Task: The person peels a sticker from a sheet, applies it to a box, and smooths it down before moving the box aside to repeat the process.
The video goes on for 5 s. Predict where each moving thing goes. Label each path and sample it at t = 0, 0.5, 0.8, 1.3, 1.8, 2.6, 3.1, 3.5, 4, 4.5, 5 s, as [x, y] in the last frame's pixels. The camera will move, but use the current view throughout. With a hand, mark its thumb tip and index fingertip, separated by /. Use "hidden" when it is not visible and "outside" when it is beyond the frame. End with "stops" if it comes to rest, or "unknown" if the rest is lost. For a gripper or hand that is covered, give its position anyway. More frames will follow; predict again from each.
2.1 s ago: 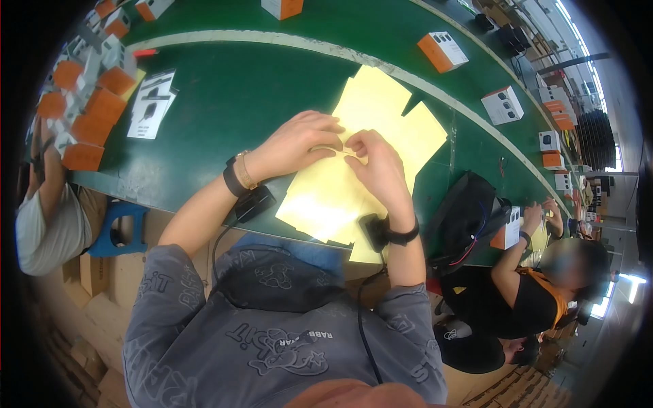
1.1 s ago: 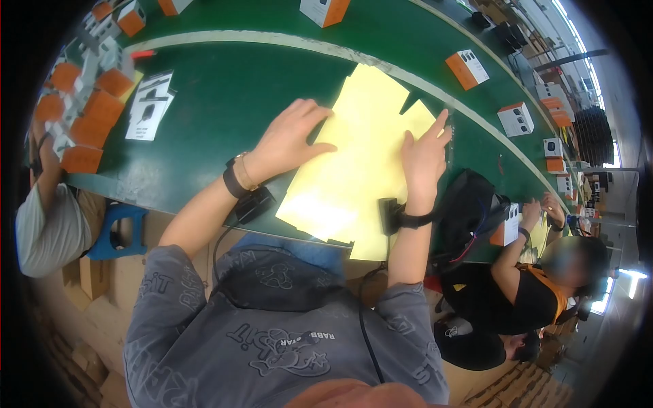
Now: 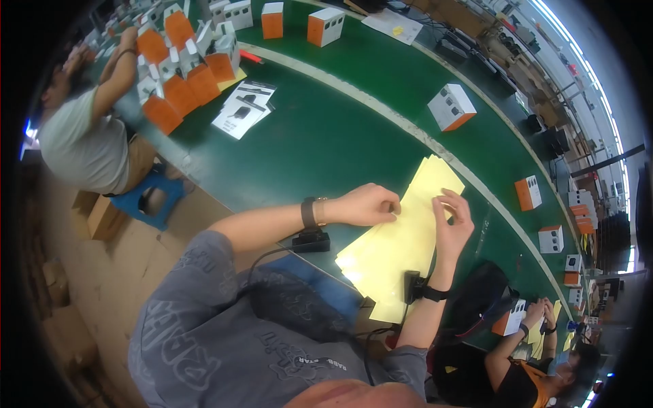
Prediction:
white and orange box: [272, 21] [272, 21] [272, 21] [310, 14] [327, 49] [438, 187] [379, 169] [373, 176] [378, 185] [406, 195] [398, 190]
yellow sticker sheet: [406, 230] [413, 235] [417, 235] [392, 229] stops
clear round sticker: hidden hidden hidden hidden hidden [482, 187] [479, 182] [475, 178] [471, 173] [425, 190] [411, 186]
left hand: [394, 220]/[395, 213] [400, 193]/[406, 193] [336, 98]/[358, 72] [328, 24]/[292, 10] [326, 45]/[310, 45] [404, 187]/[413, 152] [390, 169]/[389, 150] [391, 179]/[393, 162] [391, 184]/[395, 169] stops
right hand: [437, 201]/[441, 197] [422, 216]/[421, 201] [434, 205]/[432, 195] [437, 206]/[455, 187] [400, 199]/[439, 173] [428, 197]/[477, 188] [400, 185]/[440, 170] [401, 184]/[454, 171] [419, 188]/[462, 175] [426, 194]/[426, 189] [415, 191]/[415, 187]

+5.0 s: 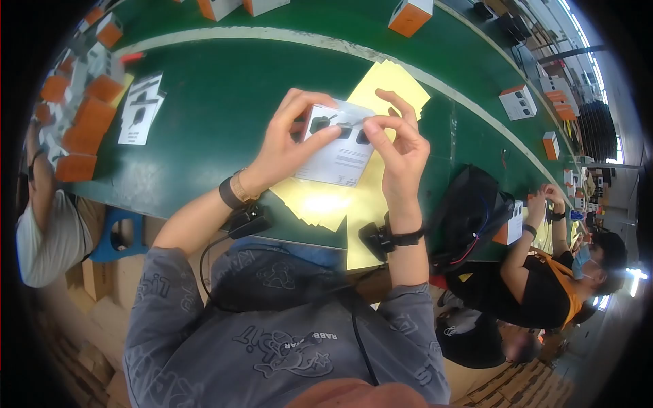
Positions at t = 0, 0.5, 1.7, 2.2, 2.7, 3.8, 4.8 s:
white and orange box: [335, 143] [328, 139] [313, 129] [339, 135] [348, 141] [341, 139] [395, 25]
clear round sticker: [359, 122] [355, 122] [348, 131] [354, 134] hidden hidden hidden
left hand: [334, 131]/[334, 109] [333, 129]/[333, 107] [341, 153]/[339, 122] [343, 154]/[342, 128] [344, 154]/[336, 107] [340, 148]/[336, 107] [367, 20]/[355, 16]
right hand: [365, 128]/[365, 123] [357, 128]/[359, 122] [343, 136]/[353, 130] [356, 136]/[363, 98] [355, 127]/[364, 102] [332, 146]/[350, 107] [389, 111]/[389, 97]

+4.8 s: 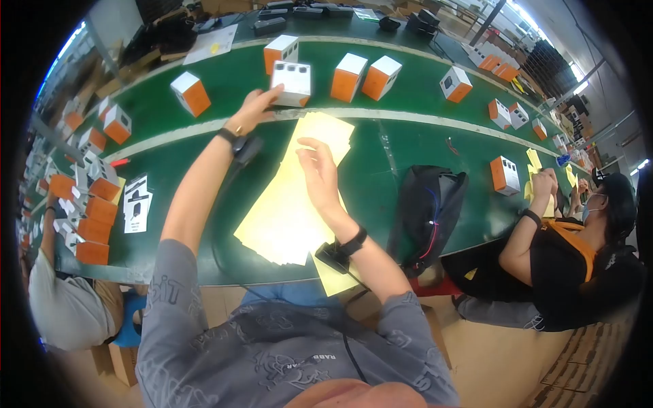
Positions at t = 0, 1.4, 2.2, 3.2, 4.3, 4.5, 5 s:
white and orange box: [291, 84] [428, 84] stops
white and orange box: [106, 109] [106, 109] [106, 109] [106, 109] [195, 59] [203, 55] [230, 165]
yellow sticker sheet: [296, 189] [296, 189] [296, 189] [304, 184] [302, 234] stops
clear round sticker: hidden hidden [306, 178] [298, 159] [264, 159] [269, 157] [309, 149]
left hand: [277, 89]/[271, 89] [284, 227]/[281, 171] [283, 226]/[281, 171] [282, 227]/[278, 171] [214, 62]/[192, 60] [216, 60]/[194, 56] [241, 149]/[245, 131]
right hand: [302, 151]/[301, 142] [311, 182]/[309, 178] [317, 181]/[310, 181] [303, 169]/[299, 161] [283, 204]/[264, 160] [286, 202]/[270, 159] [304, 157]/[306, 151]

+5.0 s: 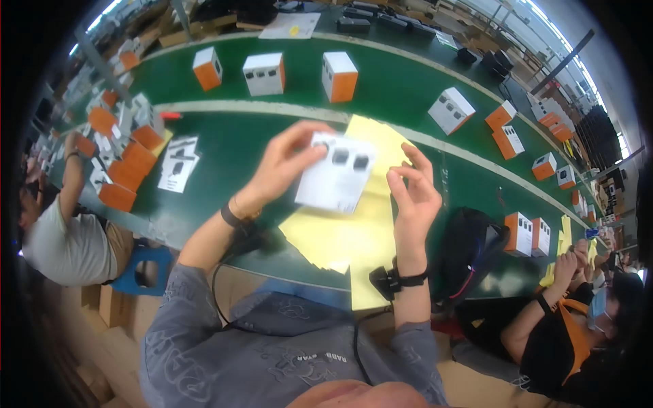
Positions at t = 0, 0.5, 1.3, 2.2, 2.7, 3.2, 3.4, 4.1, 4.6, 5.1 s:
white and orange box: [335, 171] [276, 167] [238, 144] [208, 141] [204, 136] [205, 134] [204, 130] [240, 118] [248, 121] [362, 93]
clear round sticker: [391, 169] [324, 166] [299, 155] [274, 155] [270, 144] [264, 145] [261, 144] hidden hidden hidden
left hand: [322, 147]/[328, 129] [301, 174]/[310, 165] [280, 166]/[290, 155] [260, 159]/[269, 148] [257, 158]/[267, 147] [248, 157]/[256, 146] [246, 159]/[252, 145] [269, 139]/[271, 112] [278, 121]/[285, 107] [362, 78]/[358, 82]
right hand: [384, 176]/[387, 170] [329, 172]/[328, 168] [297, 163]/[301, 155] [275, 159]/[275, 153] [271, 151]/[273, 143] [258, 153]/[270, 142] [256, 148]/[264, 144] [286, 124]/[292, 121] [291, 122]/[295, 122] [332, 131]/[352, 122]

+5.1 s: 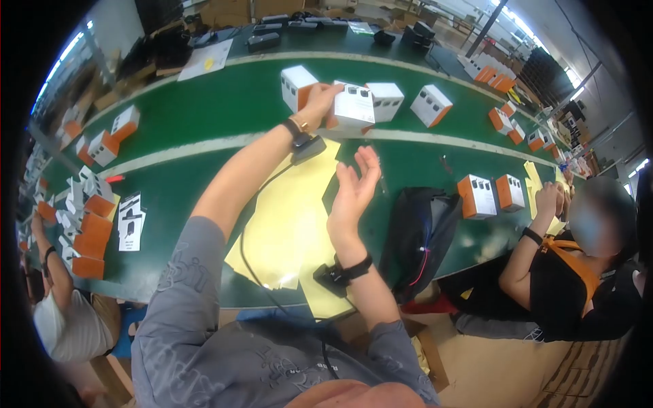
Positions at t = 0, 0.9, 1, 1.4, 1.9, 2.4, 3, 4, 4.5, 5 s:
white and orange box: [352, 106] [372, 101] [376, 101] [377, 111] stops
left hand: [340, 84]/[332, 87] [365, 91]/[361, 77] [368, 91]/[362, 81] [355, 133]/[360, 109] [267, 239]/[254, 186] [266, 240]/[247, 179] [266, 240]/[244, 179] [263, 239]/[240, 181] [246, 179]/[238, 147] [249, 94]/[221, 92]
right hand: [340, 165]/[360, 149] [334, 177]/[354, 154] [335, 176]/[354, 154] [342, 172]/[360, 152] [267, 213]/[268, 205] [267, 202]/[267, 189] [273, 199]/[267, 192] [266, 200]/[264, 186] [264, 201]/[263, 188] [266, 203]/[264, 194]

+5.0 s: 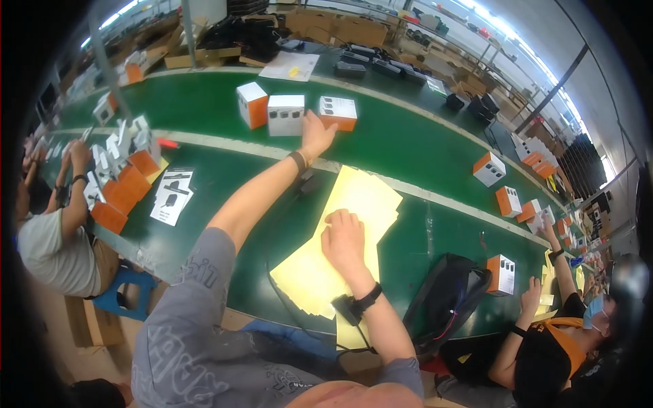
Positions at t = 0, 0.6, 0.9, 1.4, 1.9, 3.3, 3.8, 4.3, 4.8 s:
white and orange box: [338, 112] [377, 117] [405, 138] [425, 149] [297, 178] [269, 172] [269, 172] [307, 230] [316, 248]
yellow sticker sheet: [335, 243] [335, 243] [335, 243] [335, 243] [335, 243] [326, 250] [313, 272] stops
clear round sticker: hidden hidden hidden hidden hidden [325, 221] [331, 224] [345, 229] [334, 238]
left hand: [336, 124]/[309, 111] [373, 126]/[358, 109] [389, 139]/[381, 125] [419, 158]/[407, 132] [295, 179]/[300, 147] [318, 229]/[324, 220] [261, 185]/[262, 161] [298, 225]/[300, 205] [313, 244]/[316, 226]
right hand: [328, 230]/[329, 222] [329, 229]/[327, 216] [330, 227]/[329, 215] [330, 228]/[330, 217] [322, 234]/[334, 215] [333, 229]/[333, 222] [331, 227]/[333, 225] [344, 232]/[347, 229] [333, 243]/[335, 240]

